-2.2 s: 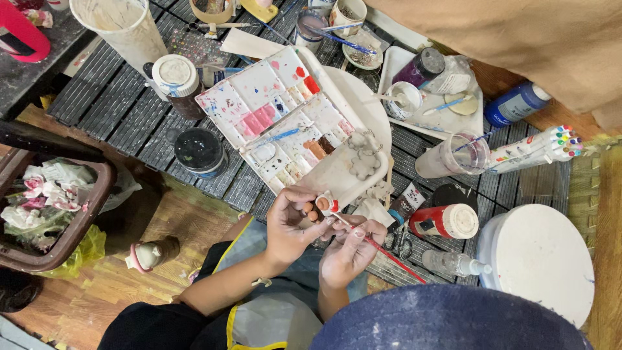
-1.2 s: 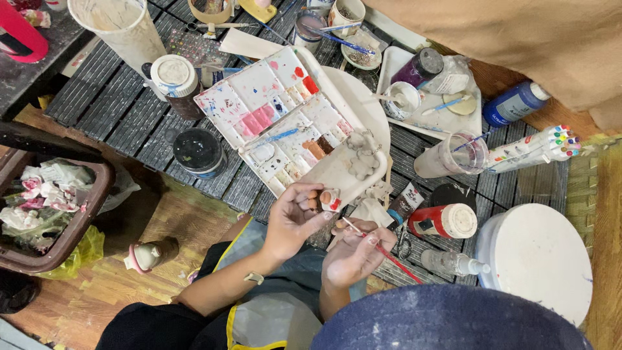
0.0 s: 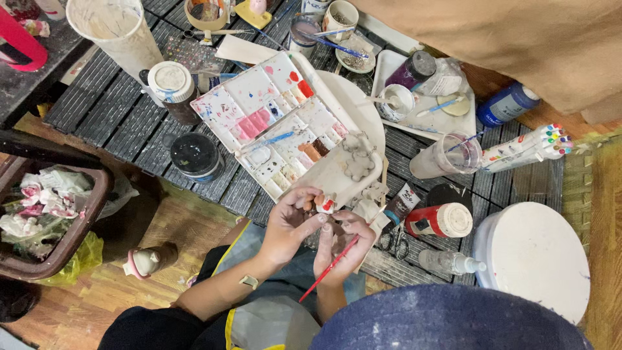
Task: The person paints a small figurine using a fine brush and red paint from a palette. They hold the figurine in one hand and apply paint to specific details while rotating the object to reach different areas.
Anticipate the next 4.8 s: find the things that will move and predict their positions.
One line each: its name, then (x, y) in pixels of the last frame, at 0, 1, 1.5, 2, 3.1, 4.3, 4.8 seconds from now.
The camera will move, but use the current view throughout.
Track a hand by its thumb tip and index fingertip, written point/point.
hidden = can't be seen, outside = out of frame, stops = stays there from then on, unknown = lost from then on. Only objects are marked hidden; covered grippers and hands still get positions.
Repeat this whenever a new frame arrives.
small painted figurine with red and white hat: (322, 204) (336, 214) (318, 211) (266, 187) (323, 223) stops
red-handled fine paintbrush: (332, 264) (357, 260) (370, 248) (369, 203) (391, 252) (383, 248) (384, 249)
left hand: (322, 218)/(319, 195) (326, 232)/(326, 195) (313, 229)/(315, 193) (269, 206)/(260, 168) (319, 244)/(326, 202) stops
right hand: (328, 224)/(346, 225) (347, 227)/(358, 226) (362, 215)/(355, 199) (331, 184)/(334, 183) (375, 240)/(371, 233) (367, 237)/(366, 232) (366, 239)/(367, 232)

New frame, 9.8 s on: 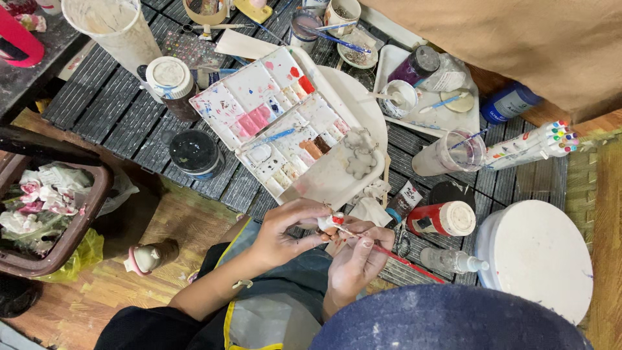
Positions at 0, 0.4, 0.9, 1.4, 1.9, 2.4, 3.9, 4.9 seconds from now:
red-handled fine paintbrush: (388, 253) (389, 252) (391, 252) (390, 253) (390, 252) (391, 253) (428, 252) (435, 268)
right hand: (367, 238)/(366, 232) (370, 237)/(368, 231) (372, 237)/(368, 232) (371, 237)/(369, 233) (371, 238)/(369, 232) (375, 239)/(372, 232) (399, 245)/(391, 235) (378, 250)/(380, 236)

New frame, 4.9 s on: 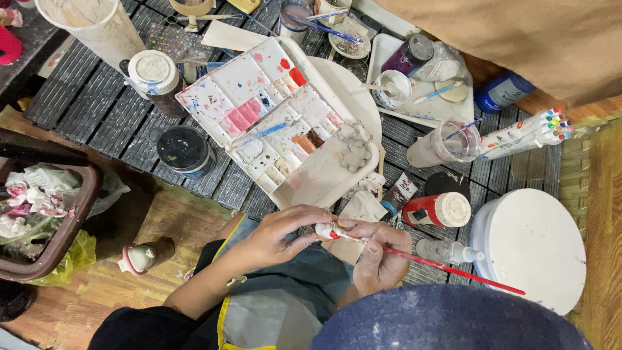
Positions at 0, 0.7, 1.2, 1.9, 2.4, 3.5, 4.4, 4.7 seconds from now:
red-handled fine paintbrush: (430, 263) (429, 260) (426, 246) (420, 248) (420, 248) (429, 258) (428, 251) (428, 250)
right hand: (372, 247)/(374, 232) (380, 243)/(380, 231) (382, 234)/(380, 225) (386, 236)/(382, 229) (384, 235)/(381, 226) (381, 242)/(382, 230) (383, 238)/(381, 228) (386, 237)/(383, 229)

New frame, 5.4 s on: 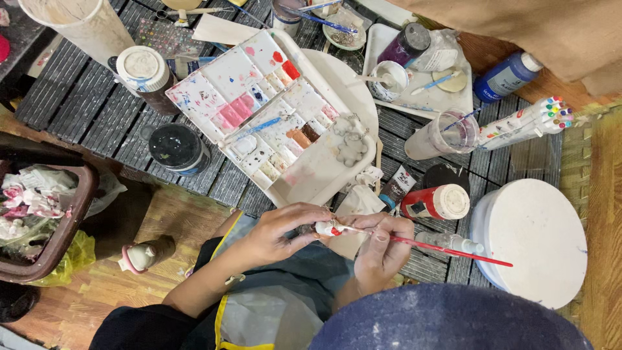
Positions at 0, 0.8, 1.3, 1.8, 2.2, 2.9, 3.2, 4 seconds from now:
red-handled fine paintbrush: (425, 246) (427, 250) (407, 248) (390, 250) (396, 246) (390, 257) (391, 253) (398, 252)
left hand: (318, 240)/(326, 217) (318, 238)/(328, 223) (317, 231)/(323, 221) (320, 241)/(319, 203) (319, 244)/(323, 203) (311, 252)/(326, 210) (310, 251)/(324, 209) (311, 251)/(322, 212)
right hand: (381, 235)/(380, 225) (410, 246)/(397, 236) (389, 241)/(387, 232) (376, 241)/(378, 234) (375, 236)/(368, 230) (366, 247)/(367, 239) (366, 242)/(363, 236) (369, 237)/(368, 234)

